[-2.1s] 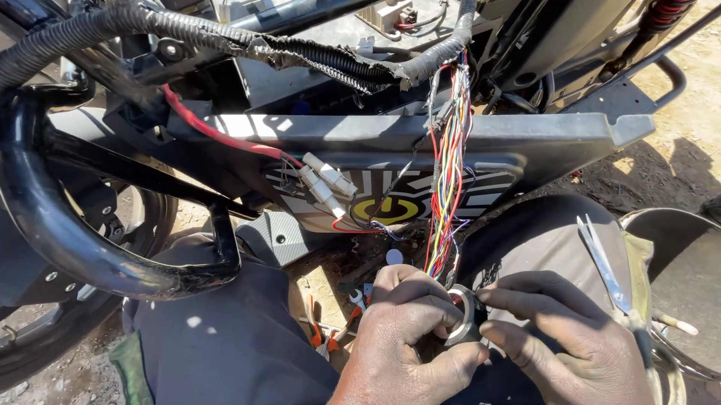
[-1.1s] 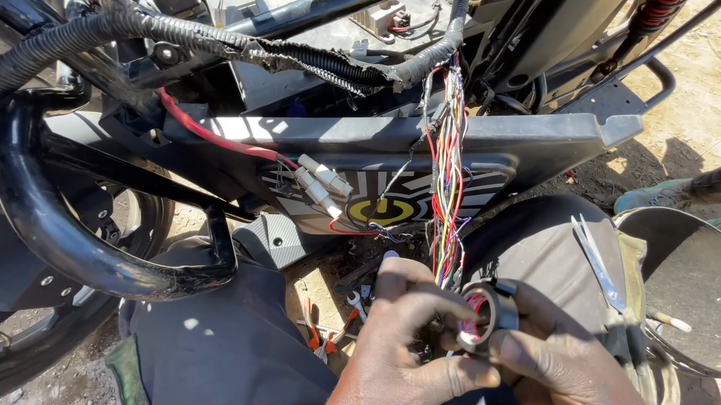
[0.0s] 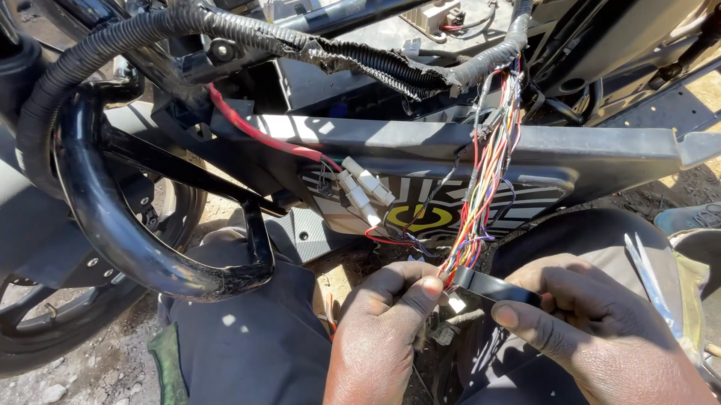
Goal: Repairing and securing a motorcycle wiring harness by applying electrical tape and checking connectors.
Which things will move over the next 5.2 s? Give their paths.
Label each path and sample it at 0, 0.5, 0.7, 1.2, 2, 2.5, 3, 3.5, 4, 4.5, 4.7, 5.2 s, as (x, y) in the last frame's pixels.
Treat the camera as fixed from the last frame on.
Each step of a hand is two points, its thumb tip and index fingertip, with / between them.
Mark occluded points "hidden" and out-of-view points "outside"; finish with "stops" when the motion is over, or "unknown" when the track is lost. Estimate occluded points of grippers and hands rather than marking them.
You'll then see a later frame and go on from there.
roll of black electrical tape: (504, 291) (494, 290) (491, 290) (494, 290) (490, 292) (489, 291) (485, 291) (488, 298) (501, 303) (507, 285) (490, 259) (418, 234)
multicoloured wiring harness bundle: (480, 208) (481, 207) (480, 205) (480, 205) (477, 204) (477, 203) (475, 202) (476, 205) (480, 204) (483, 198) (485, 194) (483, 190)
left hand: (437, 282)/(445, 277) (432, 289)/(423, 273) (435, 292)/(440, 276) (433, 289)/(436, 278) (441, 291)/(447, 292) (440, 287)/(454, 283) (444, 282)/(453, 284) (439, 292)/(450, 285) (453, 269)/(447, 297) (449, 297)/(454, 296) (459, 297)/(455, 290) (428, 273)/(424, 271)
right hand: (501, 311)/(509, 317) (483, 308)/(487, 309) (483, 309)/(485, 305) (485, 310)/(491, 310) (481, 313)/(495, 315) (477, 309)/(501, 315) (475, 314)/(491, 314) (486, 324)/(490, 323) (496, 327)/(492, 321) (532, 301)/(510, 286) (510, 257)/(501, 263) (463, 259)/(461, 257)

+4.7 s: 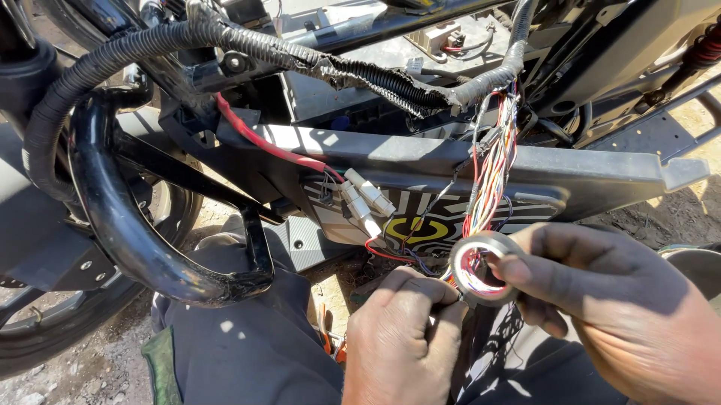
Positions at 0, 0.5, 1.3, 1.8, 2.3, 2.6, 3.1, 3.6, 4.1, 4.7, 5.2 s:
roll of black electrical tape: (488, 268) (421, 241) (453, 256) (473, 266) (486, 269) (481, 265) (479, 268) (488, 279) (521, 313) (429, 234) (420, 260)
multicoloured wiring harness bundle: (486, 205) (484, 201) (487, 208) (496, 204) (504, 204) (502, 202) (501, 202) (490, 198) (492, 206) (487, 155) (468, 205)
left hand: (459, 304)/(455, 297) (430, 280)/(426, 277) (443, 254)/(434, 272) (455, 256)/(448, 267) (476, 255)/(474, 232) (464, 246)/(465, 228) (457, 251)/(463, 232) (456, 263)/(474, 243) (471, 303)/(481, 298) (437, 286)/(426, 299) (426, 278)/(423, 286)
right hand: (508, 267)/(499, 273) (463, 268)/(460, 265) (464, 290)/(477, 231) (503, 279)/(473, 240) (512, 267)/(476, 235) (506, 278)/(483, 233) (490, 289)/(479, 229) (501, 278)/(493, 236) (535, 325)/(517, 309) (439, 249)/(428, 204) (474, 263)/(487, 222)

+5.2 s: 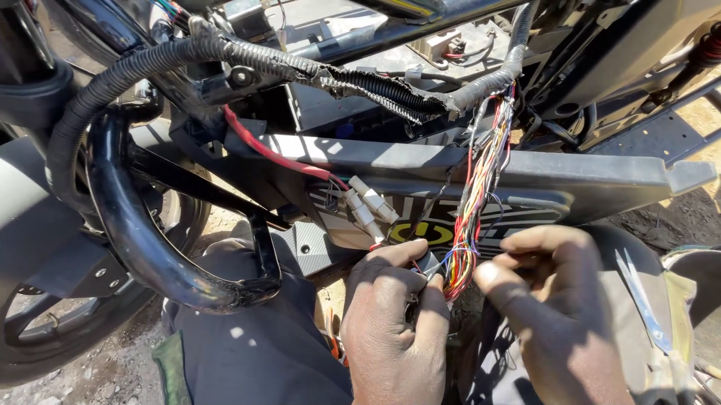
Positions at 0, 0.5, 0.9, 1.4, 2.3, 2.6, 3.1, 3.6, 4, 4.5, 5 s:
roll of black electrical tape: (425, 266) (448, 281) (466, 277) (469, 286) (506, 298) (516, 306) (520, 311) (587, 314) (631, 316) (646, 324) (646, 324)
multicoloured wiring harness bundle: (471, 211) (476, 212) (493, 213) (498, 217) (486, 216) (488, 220) (494, 212) (483, 202) (483, 209) (474, 210) (485, 215)
left hand: (431, 284)/(428, 292) (450, 286)/(443, 301) (448, 268)/(431, 284) (452, 271)/(440, 286) (475, 298)/(461, 298) (478, 288)/(490, 301) (490, 288)/(495, 292) (464, 271)/(464, 271) (459, 294)/(469, 280) (451, 307)/(442, 288) (456, 319)/(451, 273)
right hand: (479, 269)/(491, 228) (453, 294)/(458, 287) (472, 294)/(472, 262) (490, 287)/(461, 266) (501, 321)/(502, 313) (513, 337)/(529, 329) (484, 326)/(484, 310) (534, 368)/(542, 381) (589, 323)/(626, 274) (463, 286)/(440, 281) (469, 283)/(470, 288)

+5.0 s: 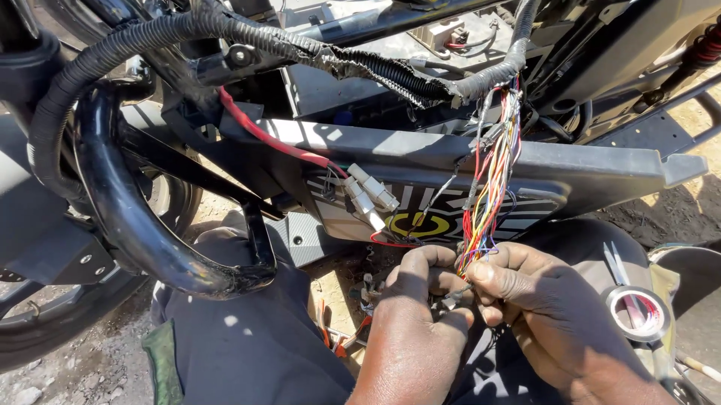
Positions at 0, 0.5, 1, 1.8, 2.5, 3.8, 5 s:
multicoloured wiring harness bundle: (487, 206) (487, 208) (486, 201) (493, 210) (488, 213) (542, 210) (538, 208)
left hand: (457, 309)/(451, 264) (483, 324)/(456, 310) (479, 305)/(471, 317) (487, 312)/(478, 315) (441, 287)/(437, 281) (467, 292)/(471, 293) (452, 279)/(451, 268)
right hand: (469, 274)/(470, 279) (474, 272)/(482, 286) (486, 280)/(455, 282) (481, 277)/(503, 304) (486, 258)/(497, 284) (551, 269)/(540, 290) (523, 292)/(502, 259)

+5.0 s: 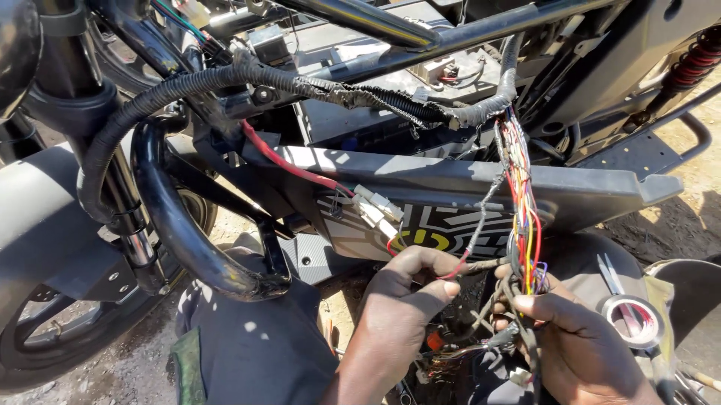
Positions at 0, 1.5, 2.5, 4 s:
roll of black electrical tape: (630, 322) (501, 312) (528, 297) (490, 130)
multicoloured wiring harness bundle: (525, 222) (498, 196) (498, 196) (456, 175)
left hand: (450, 287)/(449, 276) (530, 342)/(517, 323) (493, 246)/(493, 218) (469, 106)/(467, 114)
right hand: (519, 301)/(499, 271) (541, 340)/(532, 293) (552, 301)/(520, 263) (502, 113)/(472, 115)

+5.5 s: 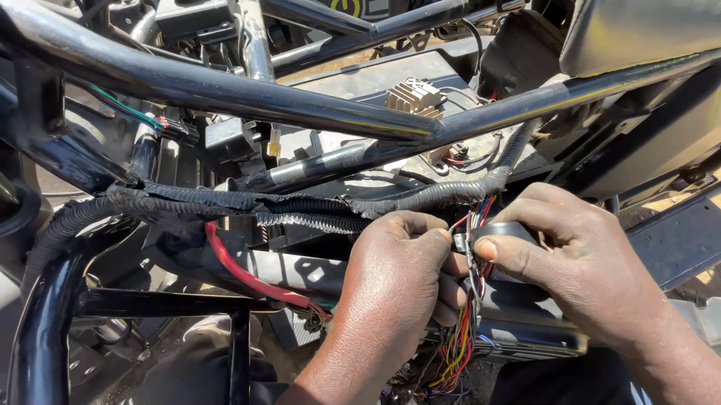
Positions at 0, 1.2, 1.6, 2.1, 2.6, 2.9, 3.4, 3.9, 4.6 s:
roll of black electrical tape: (504, 237) (512, 233) (525, 244) (526, 238) (492, 215) (486, 192) (486, 209) (490, 211) (545, 227)
multicoloured wiring harness bundle: (467, 309) (465, 312) (471, 328) (465, 382) (494, 269) (510, 205) (463, 300) (464, 286) (483, 299)
left hand: (443, 245)/(461, 248) (471, 242)/(474, 260) (472, 248)/(479, 257) (481, 262)/(474, 258) (516, 258)/(514, 275) (513, 224)/(497, 234) (481, 197)/(459, 205) (477, 195)/(460, 210) (500, 236)/(509, 241)
right hand: (486, 245)/(496, 253) (494, 237)/(501, 248) (512, 237)/(516, 255) (561, 278)/(533, 247) (519, 217)/(492, 194) (507, 232)/(522, 203) (512, 244)/(499, 211) (510, 241)/(492, 209) (545, 227)/(532, 208)

